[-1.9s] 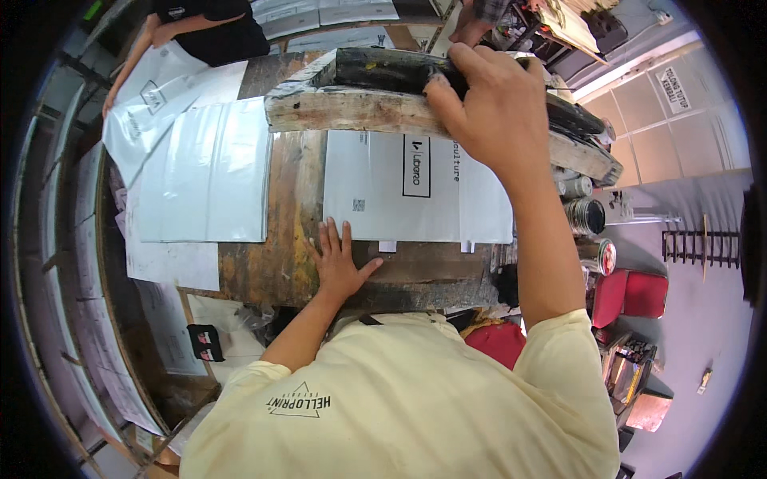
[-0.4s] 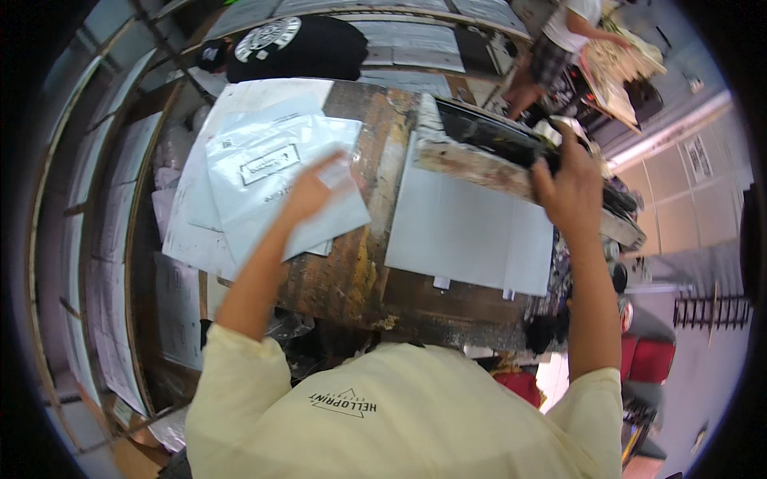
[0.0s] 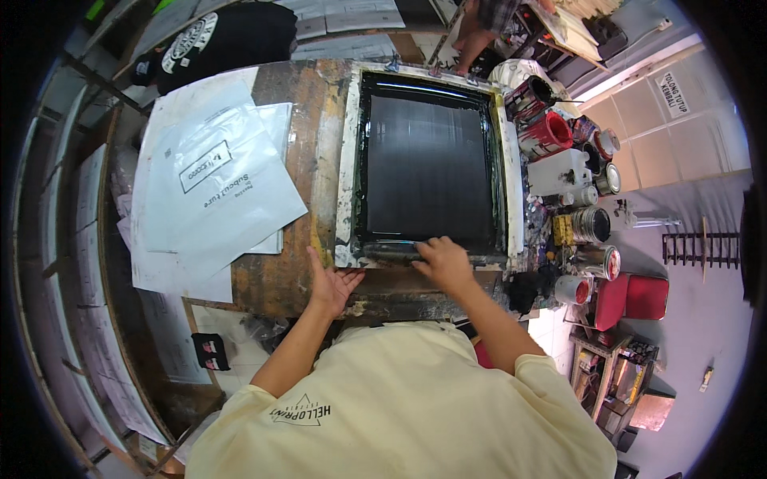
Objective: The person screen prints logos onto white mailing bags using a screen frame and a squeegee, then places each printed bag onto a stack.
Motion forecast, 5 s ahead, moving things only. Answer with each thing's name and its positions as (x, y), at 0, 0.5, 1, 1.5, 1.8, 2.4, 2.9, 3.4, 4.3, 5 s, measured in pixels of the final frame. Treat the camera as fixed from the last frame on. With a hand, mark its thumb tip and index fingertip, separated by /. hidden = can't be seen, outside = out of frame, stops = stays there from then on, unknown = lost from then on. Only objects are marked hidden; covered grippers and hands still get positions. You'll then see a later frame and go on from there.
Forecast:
wooden screen printing frame: (428, 168) (423, 173) (429, 169) (470, 147) (462, 125) (463, 85) (467, 111) (457, 112) (424, 172) (427, 170)
black ink-stained squeegee: (429, 254) (430, 119) (436, 177) (492, 159) (501, 110) (501, 57) (491, 87) (482, 96) (429, 202) (433, 152)
white mailing bag: (431, 201) (431, 201) (431, 201) (431, 201) (431, 201) (439, 174) (354, 181) (245, 189) (240, 163) (240, 163)
left hand: (304, 248)/(349, 255) (306, 264)/(339, 264) (304, 260)/(340, 261) (383, 253)/(356, 221) (396, 273)/(360, 238) (392, 212)/(376, 190) (253, 225)/(232, 203) (165, 195)/(146, 177) (312, 259)/(344, 265) (309, 267)/(341, 269)
right hand: (417, 266)/(419, 246) (410, 127)/(413, 115) (412, 181)/(422, 169) (460, 158)/(479, 135) (474, 112)/(495, 91) (488, 56)/(501, 38) (490, 94)/(505, 77) (490, 111)/(505, 82) (412, 215)/(412, 192) (410, 157)/(417, 146)

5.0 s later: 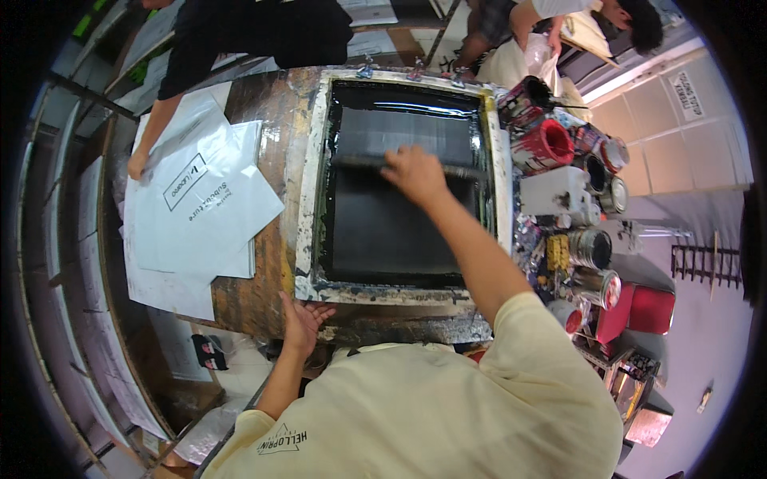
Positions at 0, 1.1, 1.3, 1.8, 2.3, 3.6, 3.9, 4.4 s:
wooden screen printing frame: (405, 186) (391, 130) (382, 101) (398, 142) (394, 141) (400, 186) (396, 187) (401, 201)
black ink-stained squeegee: (410, 166) (449, 91) (448, 52) (433, 111) (432, 118) (409, 117) (410, 150) (425, 245)
white mailing bag: (402, 214) (402, 214) (410, 197) (348, 209) (232, 210) (195, 143) stops
left hand: (279, 292)/(315, 290) (371, 293)/(335, 260) (370, 255)/(344, 226) (251, 259)/(228, 238) (152, 221)/(130, 205) (287, 288)/(323, 285) (285, 294)/(322, 289) (243, 289)/(308, 267)
right hand: (384, 173)/(392, 161) (406, 98)/(450, 82) (413, 60)/(456, 47) (421, 118)/(455, 98) (434, 136)/(458, 96) (388, 122)/(393, 110) (390, 157)/(398, 145) (394, 255)/(415, 233)

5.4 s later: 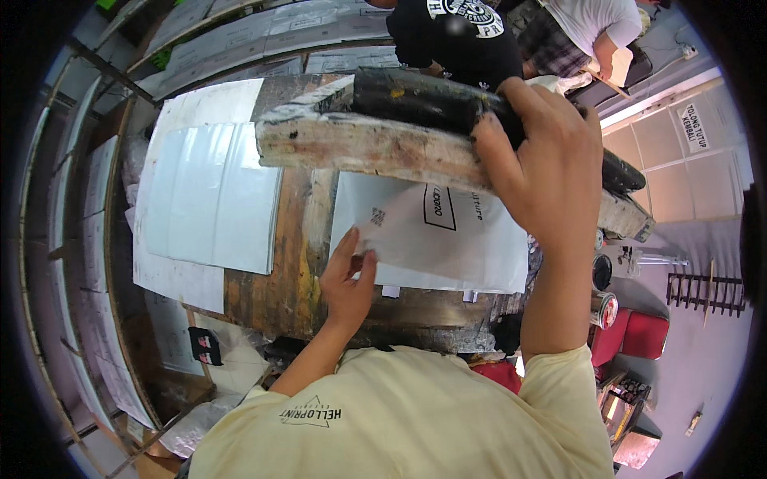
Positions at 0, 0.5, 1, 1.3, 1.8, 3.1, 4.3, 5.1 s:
wooden screen printing frame: (449, 138) (450, 143) (427, 191) (426, 198) (422, 199) (454, 190) (457, 160) (424, 200)
black ink-stained squeegee: (503, 114) (490, 131) (459, 215) (425, 284) (434, 159) (490, 192) (488, 143) (421, 284)
white mailing bag: (434, 218) (324, 224) (228, 199) (228, 199) (228, 199) (228, 199) (228, 199) hidden
white mailing bag: hidden (407, 294) (407, 294) (407, 294) (407, 294) (407, 294) (286, 220) (225, 197)
left hand: (368, 257)/(353, 232) (222, 233)/(213, 209) (300, 272)/(329, 229) (301, 275)/(343, 276) (300, 286)/(336, 286) (383, 303)/(354, 264) (173, 218)/(172, 209) (304, 276)/(345, 282)
right hand: (480, 117)/(507, 105) (492, 141)/(512, 116) (448, 230)/(471, 183) (409, 296)/(415, 279) (415, 164)/(420, 151) (453, 189)/(480, 171) (472, 149)/(498, 126) (403, 300)/(405, 279)

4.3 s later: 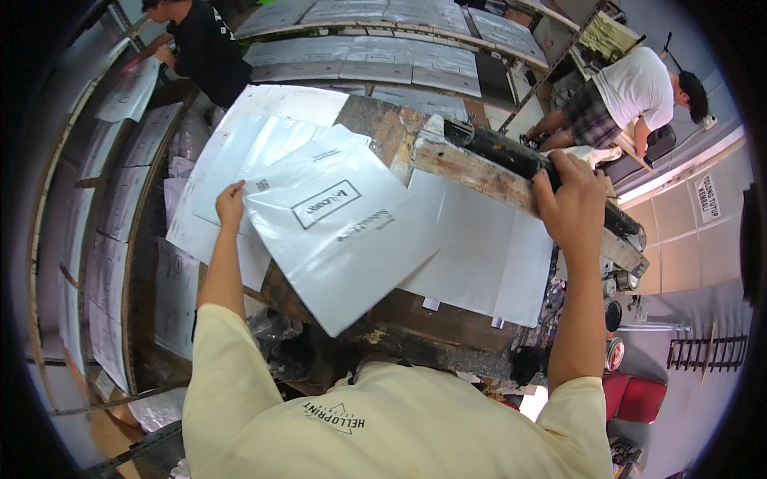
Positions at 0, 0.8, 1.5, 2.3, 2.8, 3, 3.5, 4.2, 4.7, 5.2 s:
wooden screen printing frame: (527, 180) (473, 231) (468, 234) (535, 212) (540, 173) (538, 152) (527, 172) (485, 228) (471, 233) (468, 235)
black ink-stained squeegee: (549, 171) (458, 303) (492, 178) (551, 215) (565, 162) (572, 140) (564, 163) (477, 295) (471, 245) (491, 180)
white mailing bag: (342, 225) (294, 186) (294, 186) (294, 186) (294, 186) (294, 186) (294, 186) hidden hidden hidden
white mailing bag: (479, 249) (479, 249) (479, 249) (479, 249) (482, 247) (496, 231) (385, 236) (301, 182) stops
left hand: (237, 189)/(238, 180) (356, 273)/(386, 291) (350, 283)/(368, 297) (427, 287)/(409, 248) (430, 302)/(414, 271) (435, 261)/(430, 244) (287, 224)/(278, 201) (358, 268)/(392, 279) (352, 278)/(381, 297) (354, 281)/(374, 291)
right hand: (540, 172)/(555, 162) (439, 315)/(445, 296) (475, 176)/(481, 171) (519, 205)/(539, 199) (543, 152)/(562, 155) (553, 135)/(566, 136) (553, 159)/(567, 150) (462, 297)/(469, 285) (455, 251)/(461, 231) (475, 181)/(482, 175)

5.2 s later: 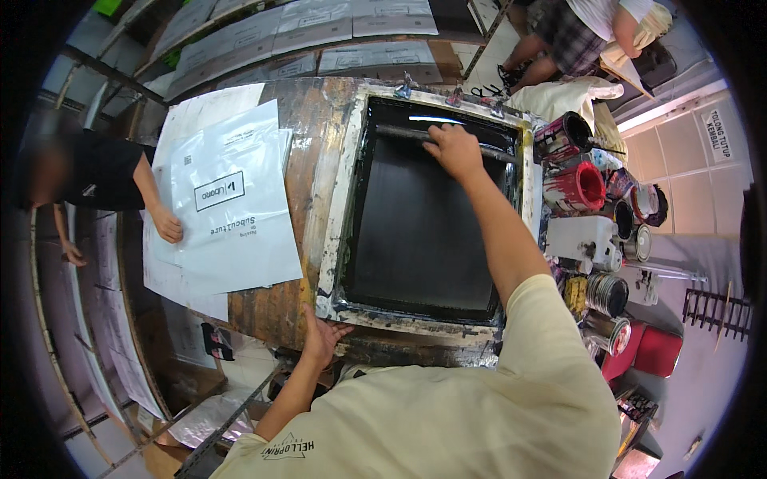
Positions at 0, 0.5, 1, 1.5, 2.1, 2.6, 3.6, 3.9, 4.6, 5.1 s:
wooden screen printing frame: (428, 216) (430, 234) (438, 233) (420, 160) (442, 201) (430, 226) (430, 209) (427, 216) (441, 254) (430, 210)
black ink-stained squeegee: (446, 143) (435, 314) (491, 225) (505, 119) (504, 196) (463, 256) (445, 129) (439, 168) (473, 269) (492, 171)
white mailing bag: (338, 402) (338, 402) (338, 402) (416, 251) (313, 227) (211, 232) stops
white mailing bag: hidden hidden hidden hidden (394, 343) (394, 343) (394, 343) (394, 343) (394, 343) (411, 288)
left hand: (302, 303)/(334, 298) (280, 309)/(335, 299) (383, 316)/(352, 277) (367, 276)/(354, 255) (210, 236)/(203, 217) (275, 285)/(313, 249) (301, 302)/(331, 302) (295, 305)/(331, 302) (365, 310)/(346, 268) (391, 300)/(364, 267)
right hand: (424, 148)/(433, 138) (413, 314)/(430, 297) (445, 231)/(484, 202) (478, 131)/(511, 91) (470, 200)/(505, 172) (430, 269)/(456, 232) (422, 135)/(431, 127) (417, 173)/(426, 161) (420, 265)/(455, 238) (452, 174)/(493, 133)

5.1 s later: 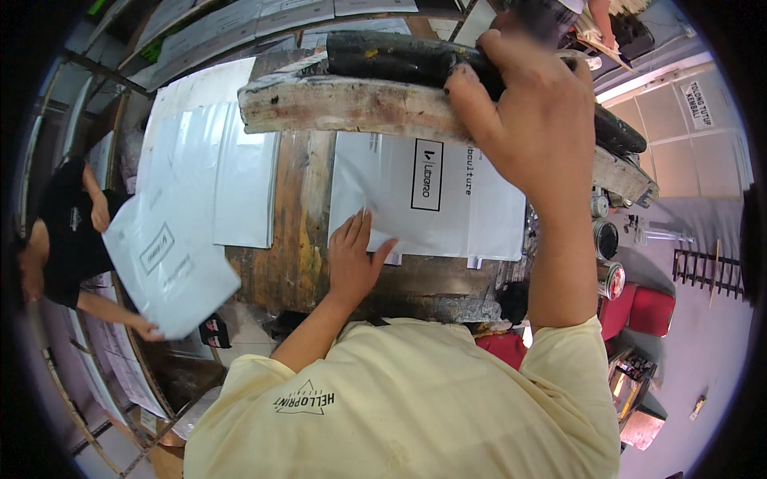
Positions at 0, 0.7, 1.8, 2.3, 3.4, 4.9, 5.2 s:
wooden screen printing frame: (443, 108) (446, 101) (460, 134) (468, 151) (466, 135) (423, 164) (432, 165)
black ink-stained squeegee: (491, 74) (488, 81) (498, 104) (498, 120) (536, 121) (435, 114) (441, 236)
white mailing bag: (427, 192) (300, 181) (228, 196) (228, 196) (228, 196) hidden hidden
white mailing bag: hidden (426, 214) (422, 215) (434, 233) (431, 204) hidden hidden
left hand: (393, 243)/(365, 213) (213, 195)/(200, 176) (362, 245)/(365, 241) (374, 212)/(374, 206) (450, 287)/(450, 240) (301, 261)/(333, 263) (298, 255)/(340, 257)
right hand: (462, 73)/(489, 50) (471, 84)/(500, 70) (456, 97)/(493, 86) (448, 117)/(479, 91) (453, 89)/(490, 87) (412, 117)/(420, 106) (411, 242)/(426, 225)

